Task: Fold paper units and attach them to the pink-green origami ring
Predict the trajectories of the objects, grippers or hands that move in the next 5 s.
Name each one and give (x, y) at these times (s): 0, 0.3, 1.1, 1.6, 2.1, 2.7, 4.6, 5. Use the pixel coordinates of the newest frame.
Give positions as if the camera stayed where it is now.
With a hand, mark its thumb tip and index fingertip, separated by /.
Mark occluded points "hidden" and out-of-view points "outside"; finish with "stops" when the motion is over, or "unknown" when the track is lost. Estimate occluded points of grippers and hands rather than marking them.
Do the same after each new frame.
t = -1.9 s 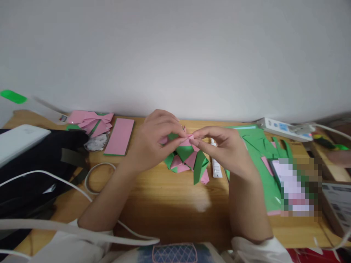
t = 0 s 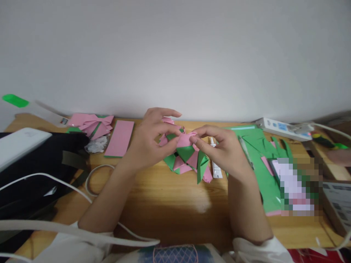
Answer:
pink-green origami ring: (187, 152) (186, 152) (186, 154) (187, 156) (188, 156) (187, 159) (162, 166) (158, 165)
left hand: (179, 136)/(181, 138) (181, 136)/(182, 139) (179, 136)/(184, 140) (182, 137)/(188, 143) (186, 137)/(191, 138) (186, 140)/(186, 143) (154, 198)/(150, 200) (146, 197)/(145, 197)
right hand: (190, 137)/(189, 139) (189, 139)/(186, 139) (186, 140)/(188, 144) (186, 140)/(188, 143) (186, 141)/(187, 142) (189, 144)/(190, 142) (170, 203)/(159, 199) (163, 207)/(153, 207)

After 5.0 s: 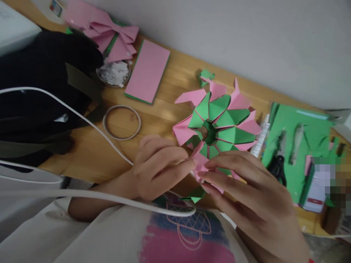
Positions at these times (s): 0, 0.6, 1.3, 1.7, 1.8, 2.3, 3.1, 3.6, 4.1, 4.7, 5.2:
left hand: (187, 165)/(190, 166) (187, 169)/(189, 180) (193, 173)/(192, 180) (194, 174)/(196, 183) (195, 174)/(194, 184) (194, 174)/(195, 182) (197, 171)/(195, 181) (198, 166)/(197, 176) (197, 163)/(195, 176) (198, 162)/(191, 174) (190, 160)/(189, 172)
right hand: (212, 183)/(201, 180) (205, 184)/(196, 183) (205, 185)/(197, 183) (204, 181)/(195, 174) (200, 179)/(194, 173) (198, 177)/(194, 173) (198, 172)/(197, 176) (208, 177)/(203, 176) (211, 180)/(205, 170) (203, 177)/(197, 170) (200, 174)/(191, 166)

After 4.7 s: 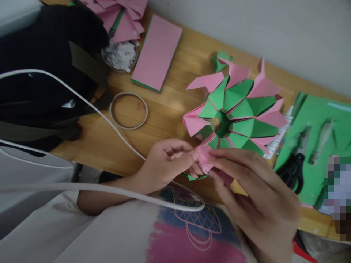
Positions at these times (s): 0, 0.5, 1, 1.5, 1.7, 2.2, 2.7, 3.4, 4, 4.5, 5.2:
left hand: (212, 154)/(202, 168) (201, 153)/(200, 165) (211, 155)/(197, 166) (215, 164)/(199, 165) (214, 165)/(199, 166) (214, 161)/(197, 164) (214, 165)/(198, 165) (207, 162)/(203, 167) (206, 164)/(202, 169) (206, 162)/(203, 170) (209, 164)/(199, 168)
right hand: (214, 171)/(209, 163) (211, 168)/(202, 159) (208, 168)/(201, 164) (211, 170)/(207, 168) (210, 170)/(207, 169) (206, 168)/(207, 161) (209, 170)/(202, 168) (208, 170)/(207, 167) (216, 175)/(211, 170) (212, 171)/(213, 164) (211, 191)/(211, 182)

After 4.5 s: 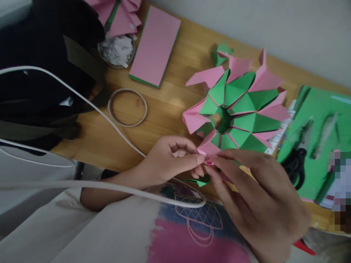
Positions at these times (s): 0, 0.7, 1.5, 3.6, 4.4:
left hand: (207, 158)/(204, 166) (210, 160)/(200, 164) (217, 164)/(199, 168) (216, 167)/(201, 168) (210, 162)/(202, 168)
right hand: (213, 166)/(213, 160) (212, 187)/(212, 177) (219, 173)/(209, 164) (218, 180)/(211, 173) (220, 174)/(214, 165)

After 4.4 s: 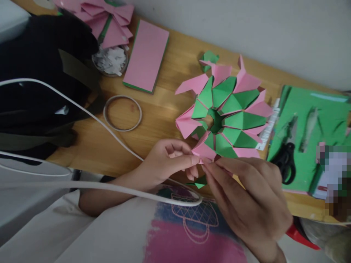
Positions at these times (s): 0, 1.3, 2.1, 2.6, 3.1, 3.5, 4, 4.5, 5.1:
pink-green origami ring: (220, 119) (225, 121) (223, 119) (223, 118) (224, 119) (222, 119) (220, 119) (224, 126) (228, 138)
left hand: (203, 160)/(196, 166) (208, 160)/(197, 167) (206, 164)/(200, 169) (199, 158)/(196, 166) (204, 161)/(199, 170) (201, 161)/(195, 172) (198, 160)/(190, 171) (202, 160)/(194, 173) (172, 163)/(173, 166)
right hand: (213, 170)/(207, 163) (217, 172)/(215, 166) (210, 160)/(207, 159) (210, 172)/(201, 164) (222, 168)/(209, 161) (208, 172)/(206, 171) (207, 172)/(196, 170) (211, 174)/(204, 174) (237, 194)/(233, 195)

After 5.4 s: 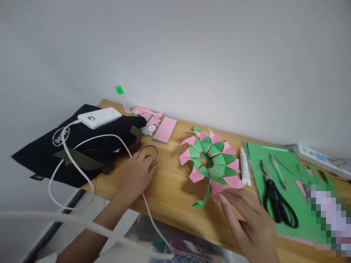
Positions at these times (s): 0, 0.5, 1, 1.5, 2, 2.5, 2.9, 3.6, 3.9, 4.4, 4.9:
pink-green origami ring: (208, 161) (210, 163) (212, 166) (220, 174) (230, 165) (229, 156) (234, 155) (232, 168) (233, 172) (244, 173) (237, 174)
left hand: (155, 164)/(156, 162) (178, 179)/(179, 174) (197, 180)/(197, 181) (205, 204)/(213, 200) (214, 169)/(221, 159) (214, 160)/(222, 157) (223, 147)/(228, 147) (231, 151)/(221, 158) (231, 170)/(222, 168) (243, 173)/(242, 181) (233, 176)/(227, 167)
right hand: (224, 198)/(218, 200) (227, 209)/(221, 199) (214, 211)/(206, 202) (230, 214)/(224, 230) (231, 191)/(220, 197) (237, 177)/(245, 192) (247, 161)/(242, 153) (252, 160)/(250, 174) (249, 174)/(245, 159) (249, 185)/(242, 167) (249, 178)/(245, 172)

